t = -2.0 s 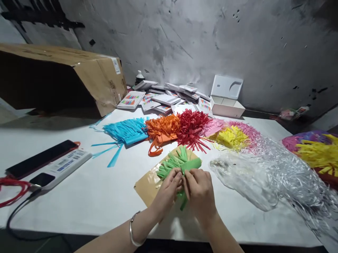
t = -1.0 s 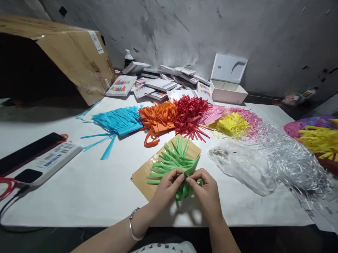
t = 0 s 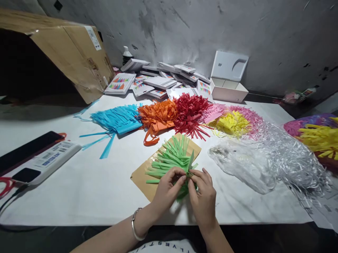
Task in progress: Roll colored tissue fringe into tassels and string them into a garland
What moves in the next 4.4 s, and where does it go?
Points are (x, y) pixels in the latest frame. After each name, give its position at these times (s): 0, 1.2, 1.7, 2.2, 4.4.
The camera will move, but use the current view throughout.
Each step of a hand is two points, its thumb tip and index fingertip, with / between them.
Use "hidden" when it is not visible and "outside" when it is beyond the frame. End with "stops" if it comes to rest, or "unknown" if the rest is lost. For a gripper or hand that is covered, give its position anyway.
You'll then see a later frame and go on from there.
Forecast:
folded stack of green tissue fringe: (177, 166) (181, 177) (197, 179) hidden (207, 133)
green tissue fringe sheet: hidden hidden hidden (224, 177) (201, 205)
left hand: (185, 176)/(185, 176) (186, 174)/(195, 174) (177, 180)/(177, 182) unknown
right hand: (193, 179)/(186, 180) (199, 175)/(192, 172) (218, 164)/(213, 163) (249, 178)/(248, 175) (227, 197)/(224, 186)

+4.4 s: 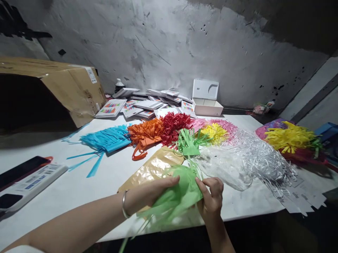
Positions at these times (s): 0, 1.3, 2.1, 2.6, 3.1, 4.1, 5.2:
left hand: (181, 177)/(187, 199) (167, 208)/(173, 208) (172, 214)/(173, 208) (170, 204)/(171, 208) (174, 191)/(174, 197) (178, 197)/(178, 200) (177, 192)/(179, 195)
right hand: (201, 189)/(196, 178) (189, 219)/(187, 206) (188, 216)/(184, 211) (186, 211)/(183, 204) (193, 192)/(192, 197) (187, 199)/(183, 198) (185, 193)/(183, 194)

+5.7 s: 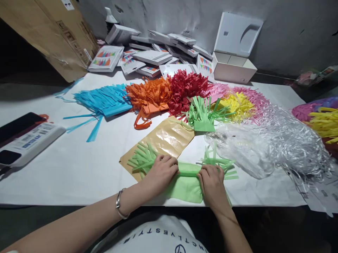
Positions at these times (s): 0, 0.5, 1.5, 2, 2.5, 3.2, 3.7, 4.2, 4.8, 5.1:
green tissue fringe sheet: (187, 178) (185, 178) (187, 178) (185, 180) (196, 168) (238, 191) (238, 182) (235, 172) (234, 167) (233, 168)
left hand: (179, 169)/(177, 173) (182, 173)/(180, 177) (178, 171)/(178, 176) (184, 172)/(181, 177) (180, 178)/(191, 178) (275, 177)/(255, 177) (262, 174)/(244, 172) (246, 163)/(238, 165) (256, 158)/(242, 159) (259, 159)/(247, 160)
right hand: (200, 173)/(199, 176) (192, 175)/(190, 178) (198, 176)/(195, 179) (190, 176)/(187, 177) (227, 167)/(219, 166) (271, 187)/(258, 175) (256, 173)/(254, 169) (248, 167)/(249, 162) (251, 162)/(241, 168) (247, 163)/(243, 162)

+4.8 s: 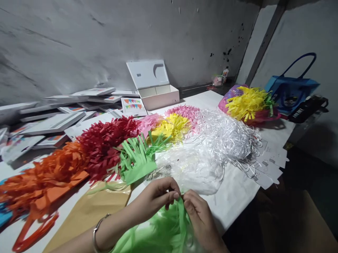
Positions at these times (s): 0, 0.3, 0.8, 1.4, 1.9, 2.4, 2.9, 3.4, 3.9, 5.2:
green tissue fringe sheet: (164, 226) (158, 233) (151, 248) outside outside outside (153, 252) (155, 250) (157, 240) (161, 222)
left hand: (182, 195)/(177, 201) (180, 199)/(179, 200) (178, 216)/(177, 208) (175, 225)/(170, 230) (174, 229)/(169, 229) (173, 213)/(174, 220) (174, 215)/(168, 226) (173, 211)/(171, 223) (176, 202)/(172, 209) (184, 165)/(186, 166)
right hand: (185, 200)/(181, 213) (183, 202)/(178, 205) (187, 202)/(179, 200) (187, 210)/(177, 209) (181, 215)/(173, 216) (179, 218)/(170, 205) (179, 214)/(172, 214) (178, 214)/(170, 205) (175, 211)/(173, 199) (188, 193)/(183, 197)

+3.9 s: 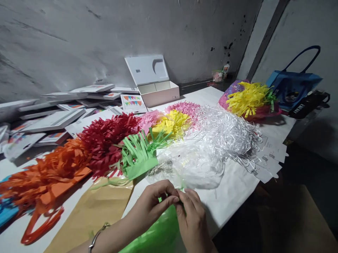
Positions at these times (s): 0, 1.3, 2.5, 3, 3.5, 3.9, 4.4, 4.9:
green tissue fringe sheet: (161, 231) (163, 214) outside outside outside outside outside outside
left hand: (178, 195)/(174, 202) (185, 161)/(187, 161) (120, 243)/(130, 245) outside outside outside outside outside
right hand: (178, 203)/(175, 193) (190, 187)/(185, 190) (135, 241)/outside outside outside outside outside outside

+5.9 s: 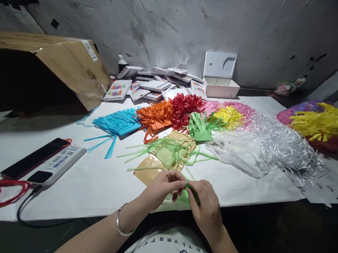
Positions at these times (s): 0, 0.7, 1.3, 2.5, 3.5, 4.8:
green tissue fringe sheet: (184, 197) (179, 199) (181, 198) (180, 201) (172, 202) (176, 172)
left hand: (189, 184)/(185, 186) (188, 186)/(184, 188) (187, 188)/(184, 192) (177, 187)/(180, 191) (173, 187)/(174, 192) (167, 180)/(172, 180)
right hand: (191, 190)/(186, 185) (190, 191)/(184, 188) (190, 191)/(185, 195) (188, 190)/(182, 189) (180, 190)/(174, 194) (196, 177)/(195, 178)

